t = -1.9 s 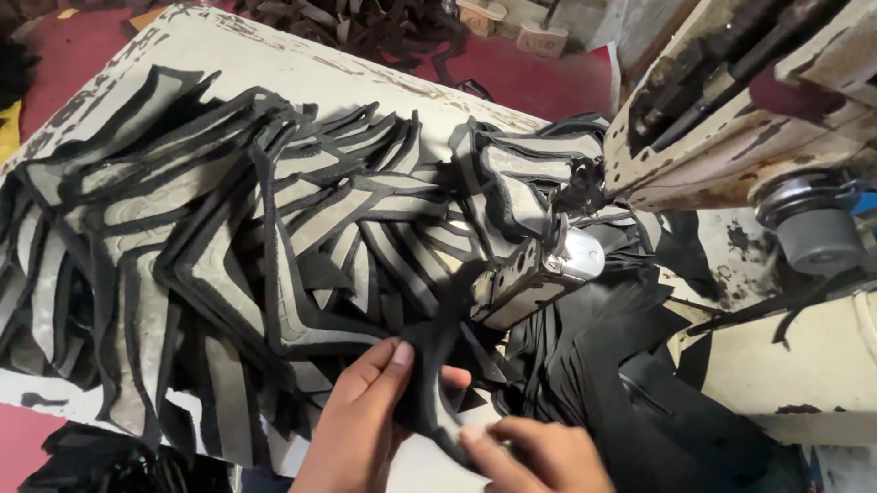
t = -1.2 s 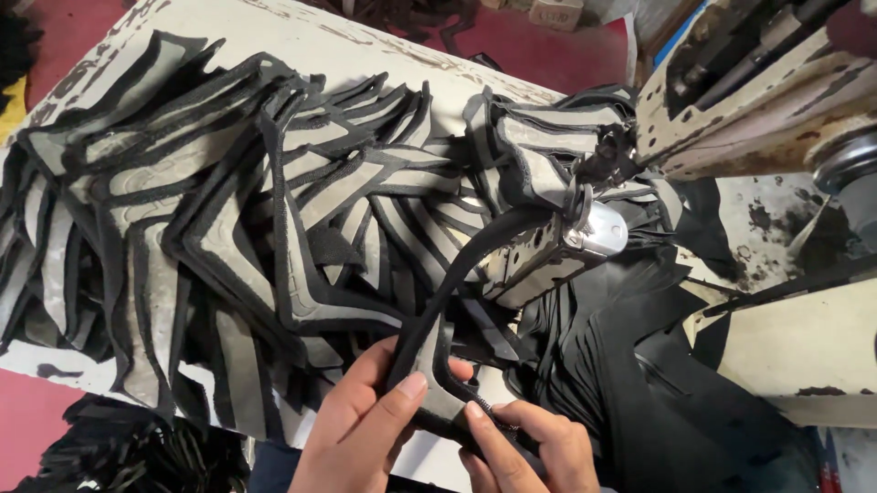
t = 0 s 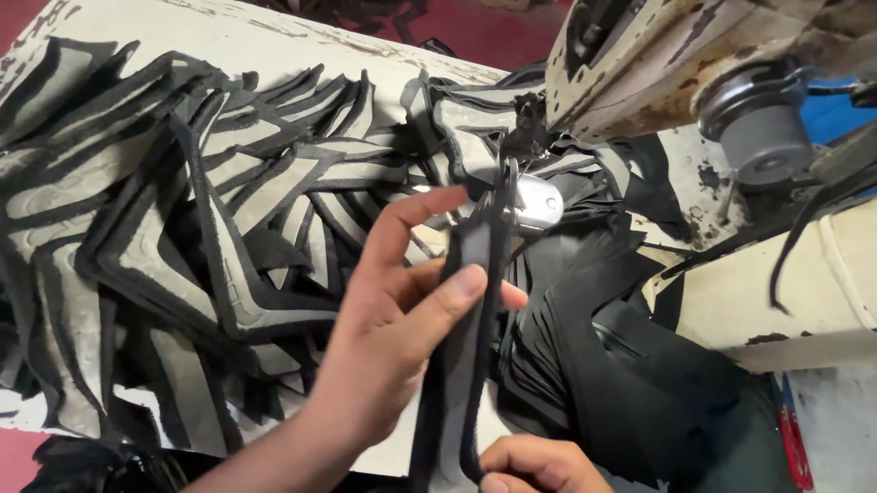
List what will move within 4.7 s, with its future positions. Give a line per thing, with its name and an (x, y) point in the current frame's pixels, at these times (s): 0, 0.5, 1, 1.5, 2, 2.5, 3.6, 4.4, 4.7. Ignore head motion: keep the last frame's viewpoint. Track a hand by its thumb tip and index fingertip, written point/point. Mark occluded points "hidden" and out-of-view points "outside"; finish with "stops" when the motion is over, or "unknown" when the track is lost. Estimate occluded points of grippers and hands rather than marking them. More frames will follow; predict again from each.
grey V-shaped fabric piece with black edges: (455, 397) (479, 361) (468, 361) (486, 323) (500, 220) (494, 188) (470, 144) stops
black fabric piece: hidden hidden hidden hidden hidden (639, 311) (600, 302) (597, 314) (529, 353)
left hand: (474, 284)/(462, 197) (489, 252)/(503, 226) (492, 249)/(485, 192) (485, 269)/(490, 243) (477, 219)/(479, 209) (466, 239)/(475, 235) (479, 367)/(483, 353) (447, 413)/(453, 384) (415, 449)/(438, 376)

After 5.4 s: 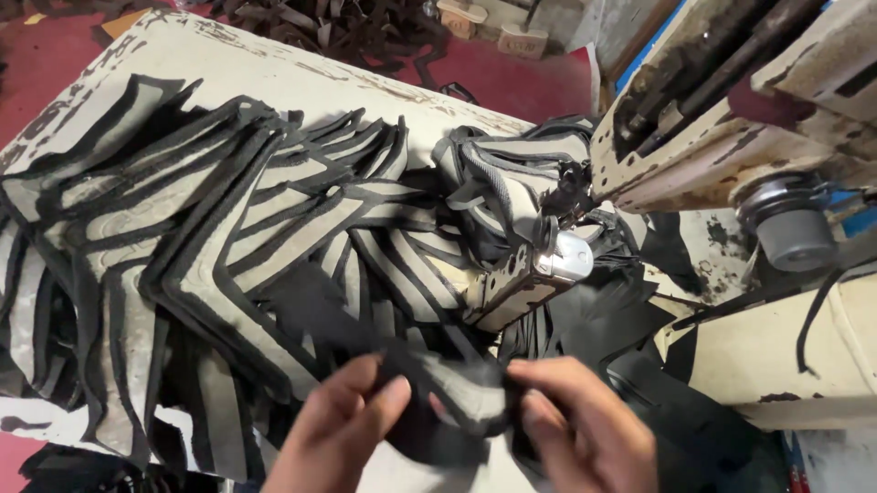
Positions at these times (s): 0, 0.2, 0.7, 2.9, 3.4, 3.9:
grey V-shaped fabric piece with black edges: (466, 394) (421, 420) (417, 402) (501, 364) (520, 355) (538, 274)
black fabric piece: (418, 425) (404, 400) (393, 406) (491, 363) (506, 358) (539, 297)
left hand: (401, 394)/(427, 369) (395, 365)/(430, 351) (377, 365)/(442, 380) (543, 276)/(524, 231) (533, 316)/(532, 286) (539, 288)/(530, 274)
right hand: (530, 408)/(516, 377) (472, 436)/(487, 470) (471, 451)/(457, 433) unknown

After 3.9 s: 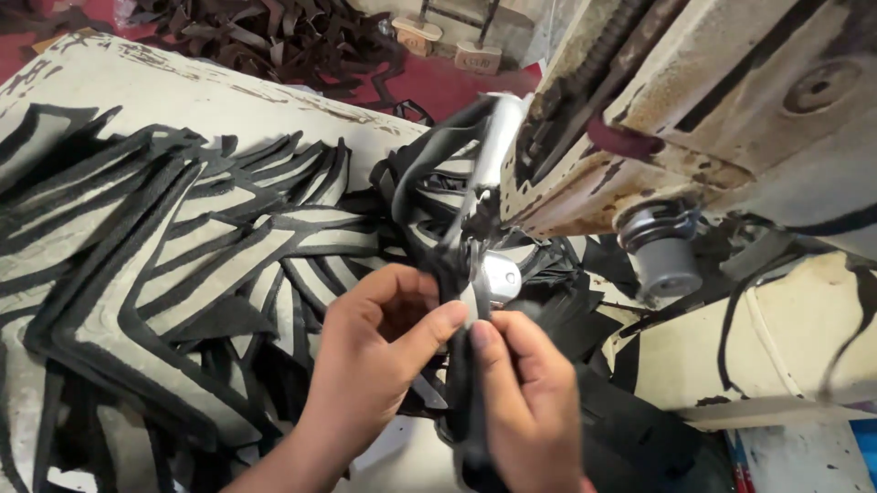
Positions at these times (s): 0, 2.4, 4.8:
grey V-shaped fabric piece with black edges: (467, 301) (433, 189) (433, 189)
grey V-shaped fabric piece with black edges: hidden (429, 392) (431, 411)
black fabric piece: hidden (381, 452) (398, 426)
left hand: (454, 320)/(446, 306) (359, 463)/(361, 431) (452, 323)/(458, 307)
right hand: (478, 340)/(460, 330) (488, 444)/(466, 414) unknown

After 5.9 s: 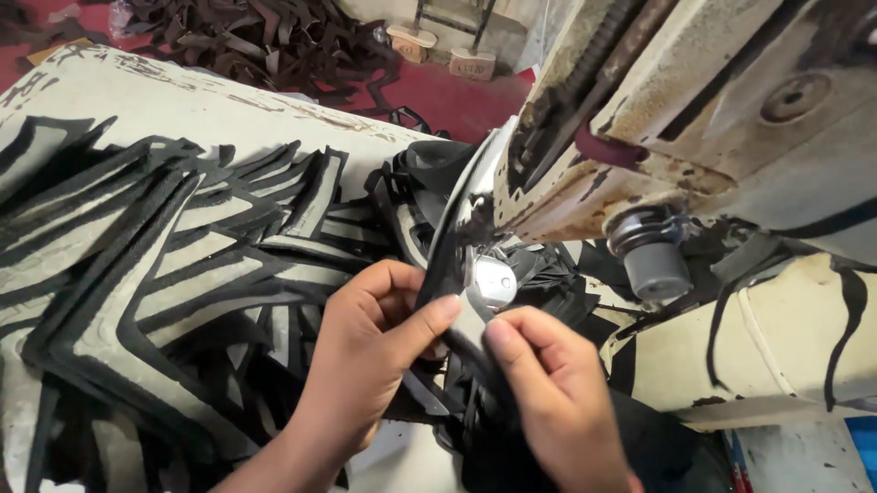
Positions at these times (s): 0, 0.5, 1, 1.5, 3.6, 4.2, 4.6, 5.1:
grey V-shaped fabric piece with black edges: (466, 318) (445, 263) (449, 157) (435, 153) stops
grey V-shaped fabric piece with black edges: hidden hidden hidden hidden (382, 406) (339, 430) (347, 426) (338, 442)
black fabric piece: (445, 329) (427, 270) (431, 178) hidden hidden hidden hidden hidden
black fabric piece: (538, 370) (538, 370) (538, 370) (540, 360) (328, 457) (291, 422) (303, 412) (303, 448)
left hand: (449, 315)/(443, 302) (420, 331)/(423, 324) (430, 238)/(434, 248) (435, 425)/(441, 404) (299, 451)/(318, 429) (323, 436)/(348, 407) (322, 410)/(349, 394) (304, 412)/(354, 402)
right hand: (495, 337)/(475, 349) (464, 324)/(441, 341) (437, 342)/(418, 349) (520, 394)/(527, 379) (398, 403)/(393, 376) (383, 466)/(387, 438) (388, 487)/(393, 457) (384, 488)/(385, 468)

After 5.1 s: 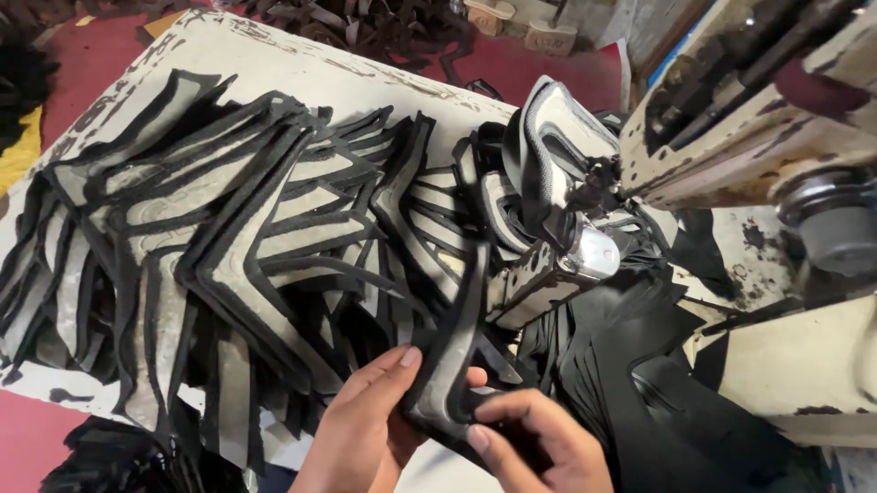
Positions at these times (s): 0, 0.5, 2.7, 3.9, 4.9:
grey V-shaped fabric piece with black edges: (438, 390) (445, 382) (526, 355) (562, 222) (581, 95)
black fabric piece: (415, 390) (418, 382) (490, 378) (546, 221) hidden
black fabric piece: (619, 359) (619, 359) (619, 359) hidden (648, 326)
left hand: (410, 358)/(455, 355) (448, 411)/(476, 384) (564, 270)/(542, 205) (534, 280)/(540, 273) (540, 387)/(539, 381)
right hand: (481, 441)/(483, 421) (484, 433)/(493, 418) (529, 432)/(524, 441) (592, 276)/(557, 286) (652, 348)/(652, 340)

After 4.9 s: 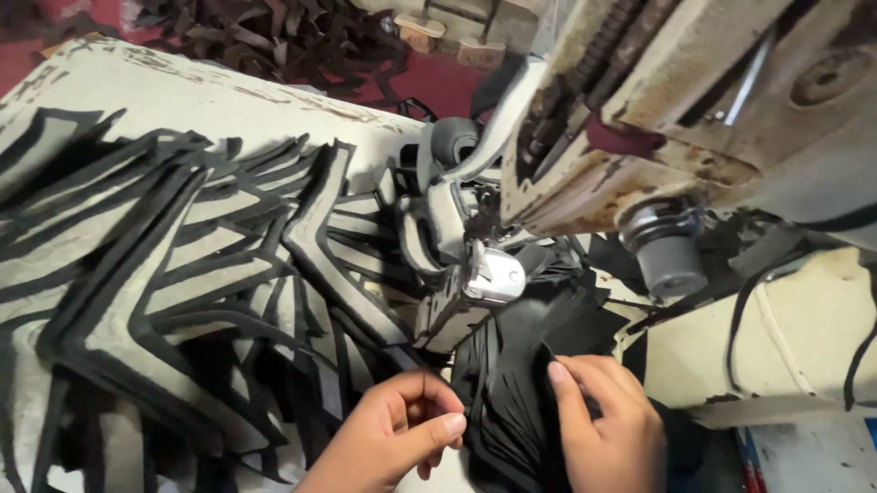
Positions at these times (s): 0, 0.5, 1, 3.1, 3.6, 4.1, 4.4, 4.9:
grey V-shaped fabric piece with black edges: (302, 237) (302, 237) (413, 410) (441, 398) (439, 393) (433, 391) (460, 356) (453, 279)
black fabric piece: (562, 349) (465, 390) (351, 438) (418, 408) (415, 402) (404, 424) (433, 335) (439, 277)
left hand: (455, 427)/(455, 420) outside/(411, 455) (338, 435)/(367, 409) (452, 343)/(465, 302) (452, 309)/(457, 277) (452, 293)/(440, 239) (446, 352)/(454, 330) (436, 331)/(439, 322)
right hand: (558, 375)/(560, 366) (352, 335)/(349, 307) (447, 409)/(435, 383) unknown

